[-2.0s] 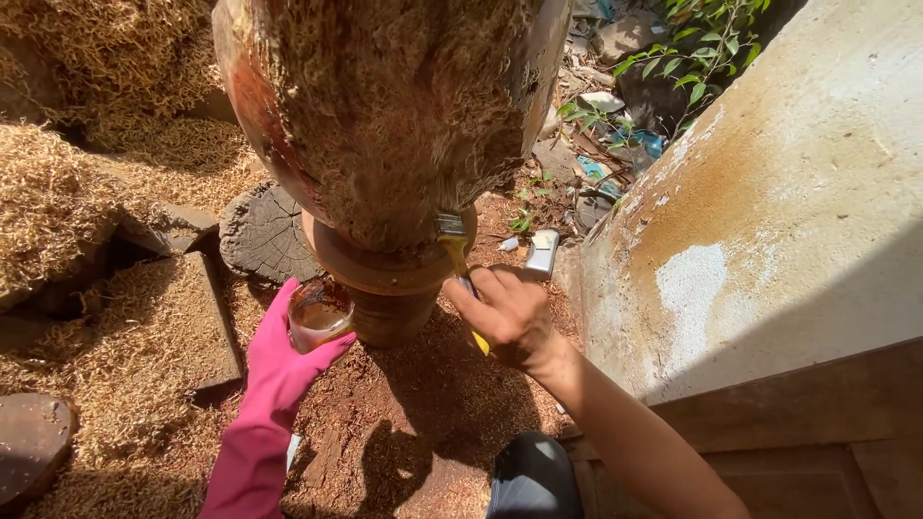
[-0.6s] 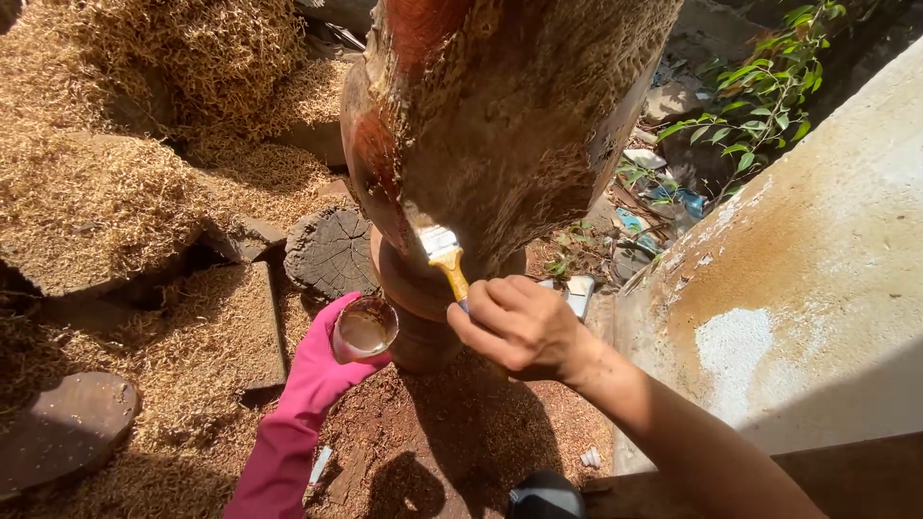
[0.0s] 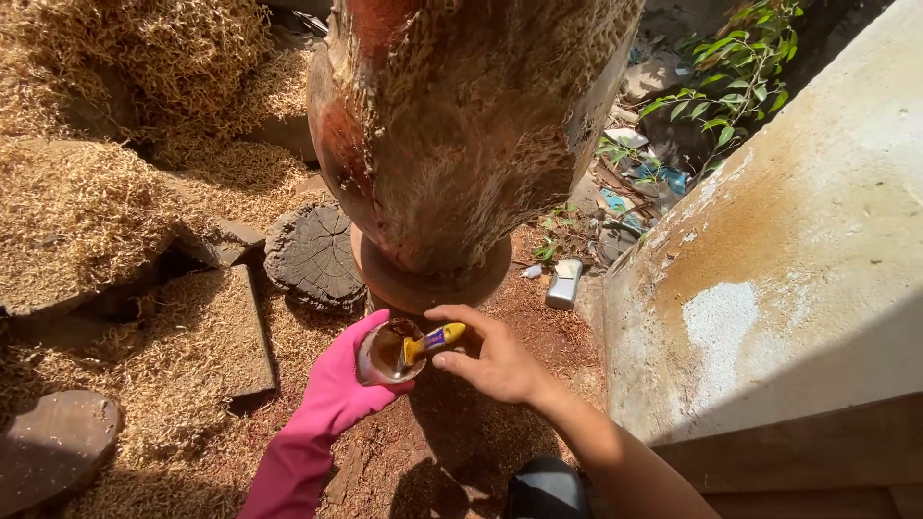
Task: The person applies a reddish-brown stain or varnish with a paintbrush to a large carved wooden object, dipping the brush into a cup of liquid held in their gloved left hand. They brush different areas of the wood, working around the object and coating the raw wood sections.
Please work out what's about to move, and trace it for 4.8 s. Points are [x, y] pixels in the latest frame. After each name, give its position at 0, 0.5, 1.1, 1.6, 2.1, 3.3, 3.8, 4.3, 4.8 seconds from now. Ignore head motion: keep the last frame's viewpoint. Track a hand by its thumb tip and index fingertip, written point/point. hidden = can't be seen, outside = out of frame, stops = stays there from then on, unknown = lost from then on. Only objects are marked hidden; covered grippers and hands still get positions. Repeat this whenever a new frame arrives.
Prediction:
yellow-handled paintbrush: [428, 343] [355, 301] [311, 303] [339, 325] [356, 321] [396, 333] [438, 357] [486, 349] [629, 145]
plastic cup of stain: [392, 353] [321, 322] [280, 326] [304, 338] [323, 336] [360, 338] [399, 354] [442, 344] [453, 270]
large carved wooden vase: [454, 151] [446, 166] [434, 177] [443, 182] [441, 171] [454, 173] stops
left hand: [407, 392]/[383, 315] [359, 350]/[310, 287] [322, 350]/[271, 293] [338, 366]/[293, 300] [359, 367]/[317, 298] [389, 371]/[353, 293] [424, 390]/[391, 307] [470, 380]/[431, 299] [495, 308]/[422, 240]
right hand: [443, 357]/[435, 320] [458, 296]/[479, 285] [502, 273]/[490, 260] [506, 330]/[475, 329] [459, 292]/[447, 293] [625, 404]/[557, 470] [638, 451]/[546, 517] [479, 360]/[478, 335] [648, 161]/[656, 137]

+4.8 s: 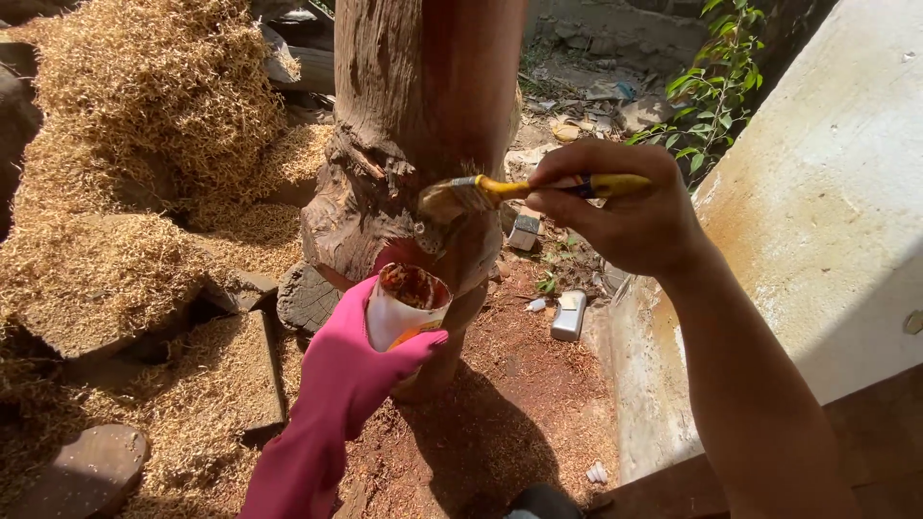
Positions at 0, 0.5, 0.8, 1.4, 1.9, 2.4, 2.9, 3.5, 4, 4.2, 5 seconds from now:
yellow-handled paintbrush: [522, 189] [563, 180] [521, 309] [505, 178] [491, 150] [489, 330] [466, 383] [445, 379] [478, 355] [436, 369] [492, 351]
plastic cup of stain: [407, 307] [354, 373] [338, 377] [334, 381] [331, 384] [326, 379] [330, 377] [330, 378] [317, 383] [305, 382] [299, 394]
left hand: [441, 337]/[382, 283] [385, 383]/[352, 352] [370, 386]/[337, 362] [360, 394]/[319, 366] [359, 398]/[324, 361] [354, 391]/[328, 365] [359, 388]/[337, 359] [357, 391]/[335, 359] [342, 396]/[315, 361] [332, 395]/[306, 362] [325, 404]/[298, 373]
right hand: [541, 200]/[541, 181] [564, 209]/[571, 192] [534, 344]/[523, 330] [506, 239]/[512, 223] [495, 176]/[496, 169] [506, 362]/[503, 351] [486, 398]/[477, 389] [462, 398]/[452, 389] [473, 375]/[475, 371] [442, 390]/[442, 384] [487, 369]/[487, 364]

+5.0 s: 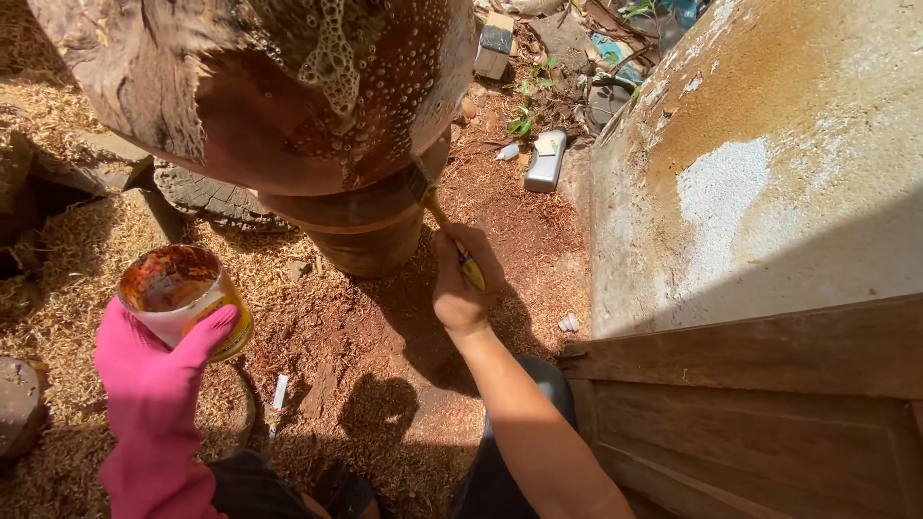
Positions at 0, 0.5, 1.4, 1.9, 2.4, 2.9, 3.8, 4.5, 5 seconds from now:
yellow-handled paintbrush: [441, 221] [446, 229] [393, 291] [398, 299] [497, 176] [394, 338] hidden outside outside
plastic cup of stain: [183, 301] [192, 296] [198, 302] [226, 298] [261, 285] [320, 307] [154, 128] [157, 274] [275, 265]
left hand: [223, 310]/[177, 273] [231, 308]/[186, 272] [246, 317]/[205, 278] [268, 315]/[211, 268] [297, 313]/[230, 253] [342, 347]/[300, 257] [220, 180]/[111, 51] [209, 289]/[163, 233] [305, 296]/[242, 220]
right hand: [436, 243]/[435, 237] [470, 248]/[466, 236] [413, 331]/[396, 318] [412, 327]/[408, 316] [480, 261]/[467, 259] [423, 360]/[413, 337] unknown

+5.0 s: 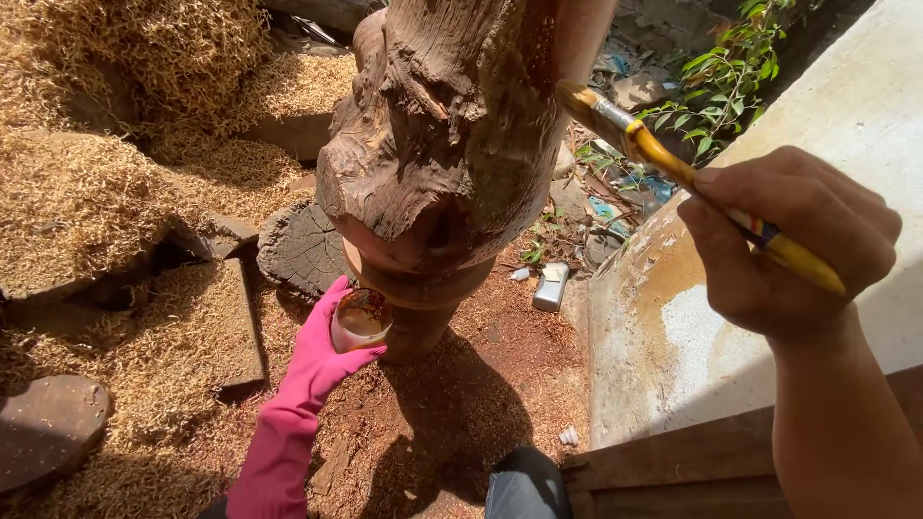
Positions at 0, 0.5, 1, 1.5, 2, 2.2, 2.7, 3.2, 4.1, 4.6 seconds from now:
yellow-handled paintbrush: [685, 177] [490, 328] [504, 317] [600, 311] [473, 338] [533, 319] [456, 332] [437, 363] [551, 270] [592, 321]
plastic cup of stain: [361, 321] [400, 317] [418, 329] [390, 337] [373, 342] [366, 345] [336, 341] [410, 366] [414, 317] [410, 321]
large carved wooden vase: [440, 166] [447, 164] [451, 159] [452, 186] stops
left hand: [379, 350]/[344, 283] [411, 350]/[398, 282] [424, 361]/[405, 290] [405, 372]/[389, 298] [389, 376]/[371, 306] [379, 377]/[362, 306] [357, 364]/[319, 311] [423, 398]/[406, 321] [438, 345]/[383, 289] [430, 349]/[386, 292]
right hand: [674, 200]/[691, 187] [504, 354]/[500, 350] [510, 355]/[506, 343] [586, 356]/[595, 342] [488, 363]/[479, 353] [526, 335]/[530, 329] [460, 350]/[457, 343] [442, 376]/[441, 362] [557, 296]/[561, 283] [586, 334]/[594, 333]

